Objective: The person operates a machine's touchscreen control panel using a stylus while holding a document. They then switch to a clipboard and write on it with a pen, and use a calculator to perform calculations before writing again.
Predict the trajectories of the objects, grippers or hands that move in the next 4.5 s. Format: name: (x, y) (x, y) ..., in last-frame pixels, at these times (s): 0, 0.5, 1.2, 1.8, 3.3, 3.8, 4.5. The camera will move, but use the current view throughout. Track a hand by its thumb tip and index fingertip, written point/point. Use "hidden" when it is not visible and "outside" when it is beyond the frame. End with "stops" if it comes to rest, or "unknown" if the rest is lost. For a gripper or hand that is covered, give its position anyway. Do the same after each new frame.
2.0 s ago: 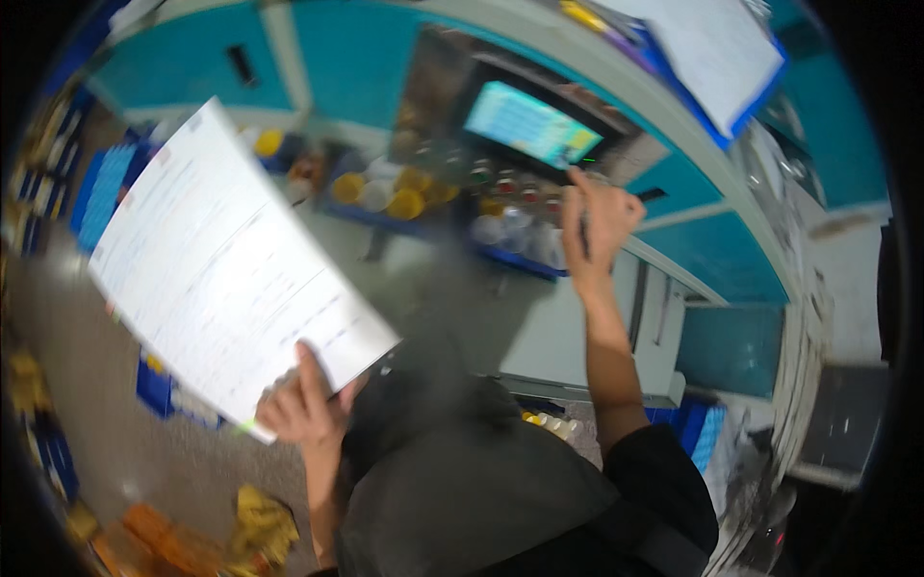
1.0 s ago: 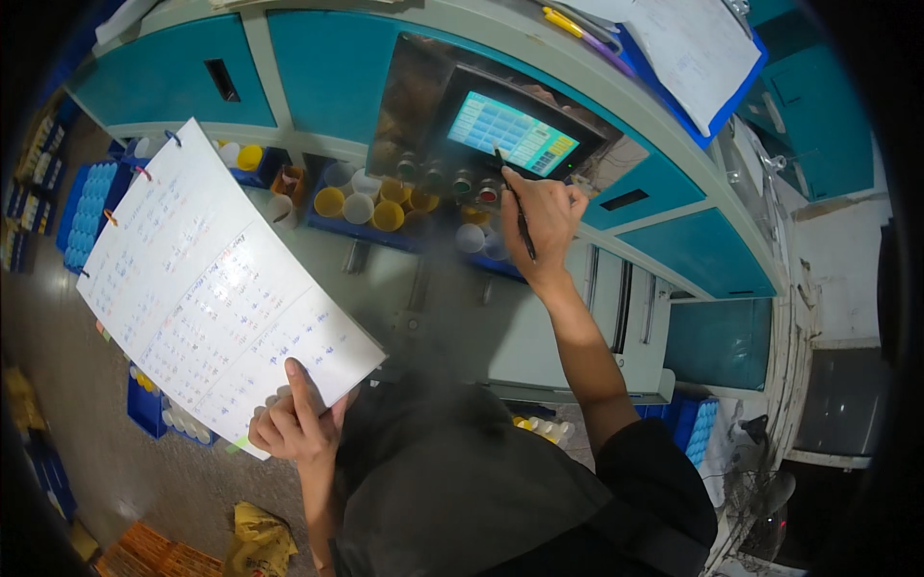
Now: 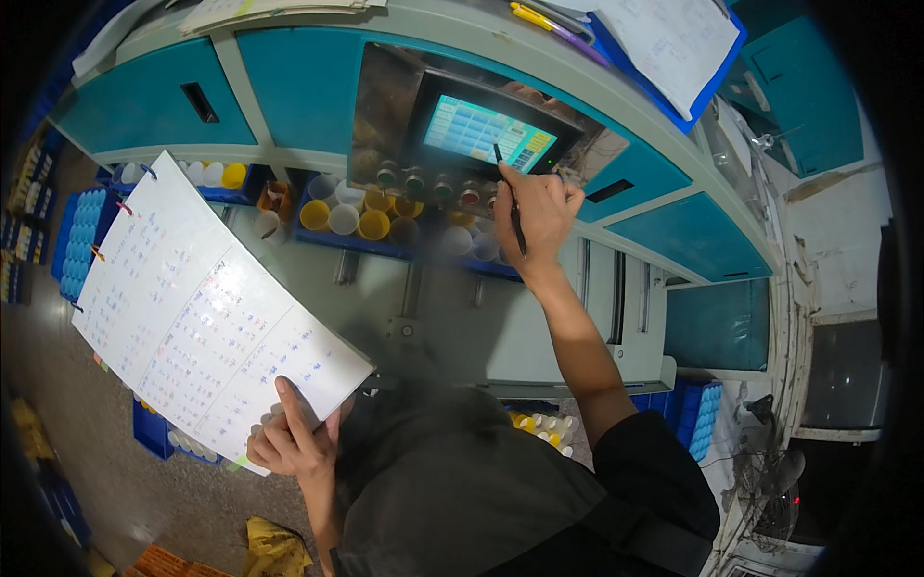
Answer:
black stylus pen: (513, 202) (492, 193) (486, 197) (491, 207) (397, 323) (414, 307) (491, 200)
left hand: (342, 403)/(273, 382) (342, 402)/(275, 383) (352, 403)/(298, 399) (349, 396)/(309, 393) (356, 388)/(313, 381) (356, 387)/(313, 380) (344, 398)/(300, 390)
right hand: (507, 189)/(505, 168) (485, 181)/(480, 159) (470, 182)/(466, 163) (473, 193)/(467, 176) (365, 345)/(358, 328) (381, 306)/(365, 293) (484, 188)/(481, 166)

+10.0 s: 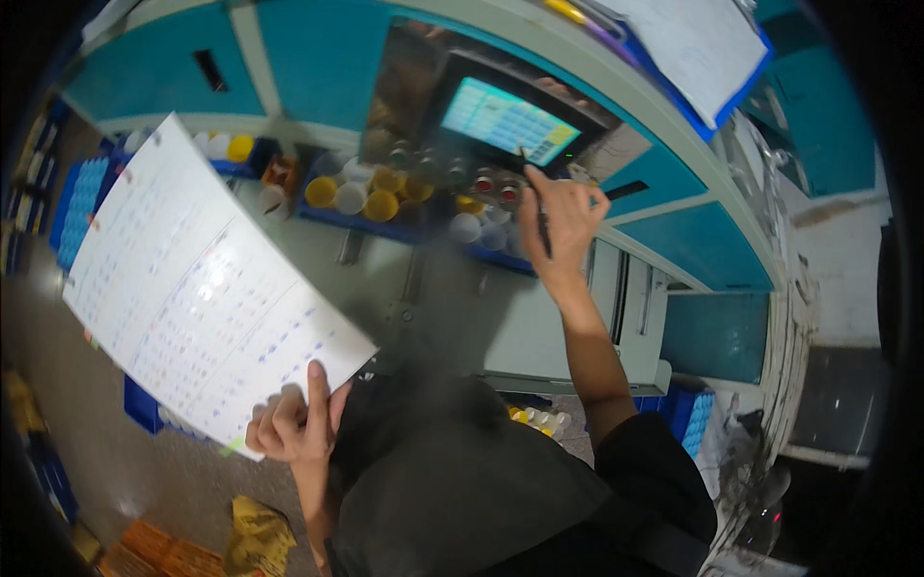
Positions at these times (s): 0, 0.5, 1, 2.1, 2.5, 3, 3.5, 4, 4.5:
black stylus pen: (539, 205) (533, 199) (541, 202) (530, 193) (537, 204) (544, 209) (511, 209) (554, 198) (544, 190)
right hand: (531, 194)/(533, 171) (531, 185)/(531, 162) (535, 188)/(538, 165) (522, 180)/(528, 162) (532, 189)/(537, 169) (539, 192)/(542, 172) (501, 188)/(506, 165) (544, 181)/(553, 160) (535, 179)/(544, 158)

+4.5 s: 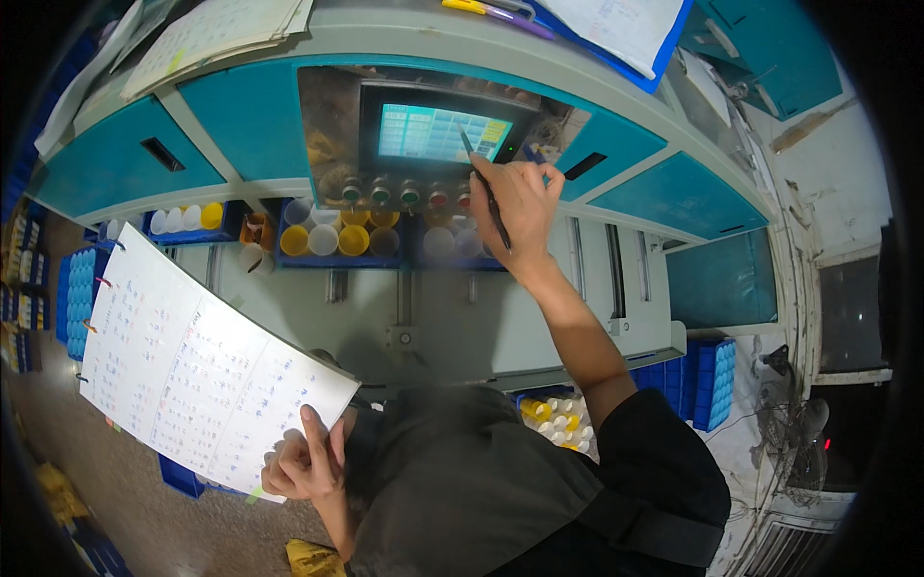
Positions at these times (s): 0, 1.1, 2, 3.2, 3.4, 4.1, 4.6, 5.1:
black stylus pen: (488, 193) (499, 212) (516, 210) (490, 206) (503, 208) (509, 198) (494, 227) (492, 207)
right hand: (478, 184)/(479, 162) (484, 199)/(477, 181) (509, 196)/(507, 179) (478, 194)/(475, 176) (496, 195)/(493, 176) (499, 186)/(498, 167) (486, 209)/(478, 190) (486, 195)/(484, 175)

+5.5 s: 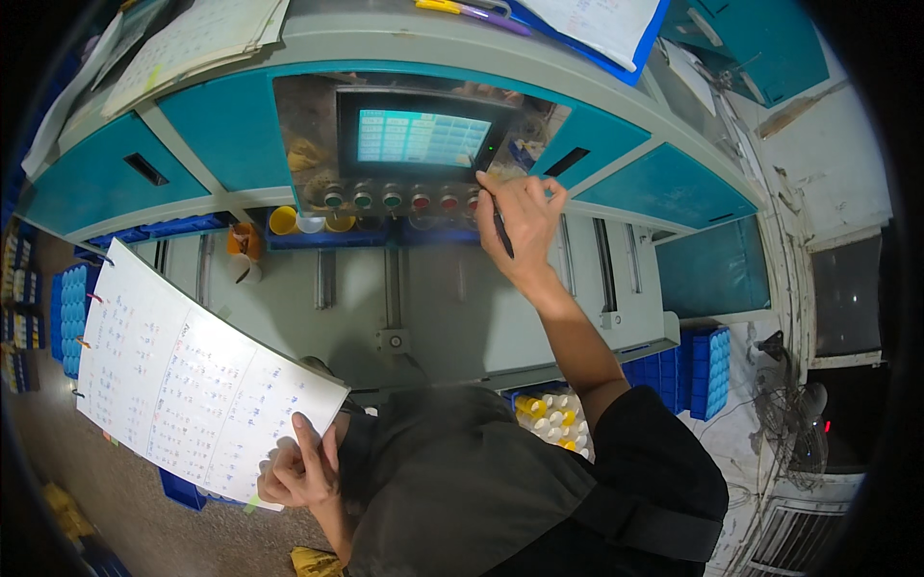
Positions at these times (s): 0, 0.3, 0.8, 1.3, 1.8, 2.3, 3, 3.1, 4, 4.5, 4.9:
black stylus pen: (494, 211) (489, 200) (492, 218) (482, 207) (449, 210) (429, 195) (474, 208) (459, 209) (437, 220) (465, 214) (426, 196)
right hand: (485, 196)/(482, 179) (480, 188)/(478, 169) (482, 202)/(477, 183) (469, 197)/(462, 175) (439, 202)/(429, 183) (421, 192)/(410, 172) (468, 197)/(459, 179) (452, 196)/(442, 177) (427, 202)/(421, 185) (460, 202)/(450, 188) (419, 189)/(409, 166)

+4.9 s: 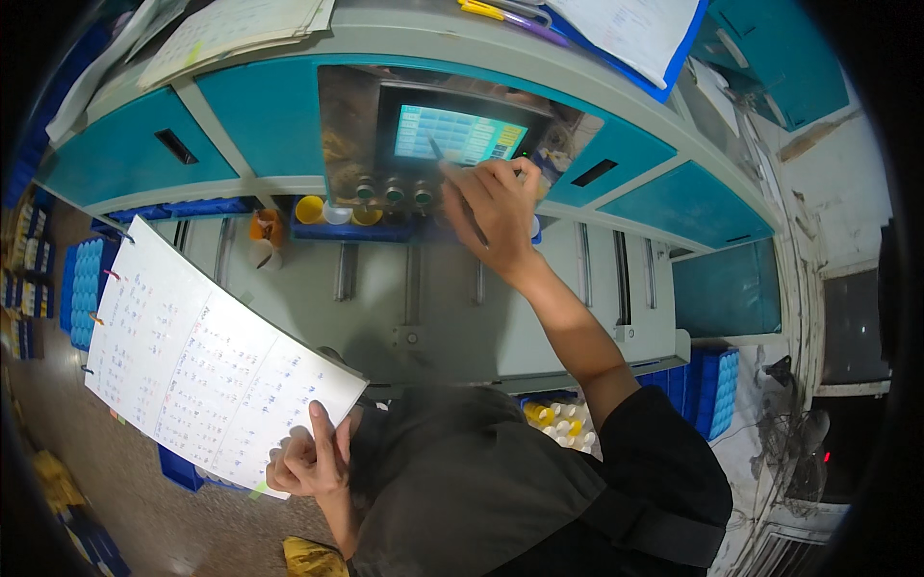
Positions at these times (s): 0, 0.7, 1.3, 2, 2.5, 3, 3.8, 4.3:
black stylus pen: (461, 196) (500, 223) (534, 218) (525, 225) (533, 214) (528, 219) (525, 223) (512, 207)
right hand: (453, 189)/(446, 165) (495, 208)/(488, 190) (528, 202)/(527, 188) (519, 210)/(519, 196) (527, 200)/(527, 181) (524, 205)/(520, 186) (520, 209)/(517, 191) (499, 197)/(500, 175)

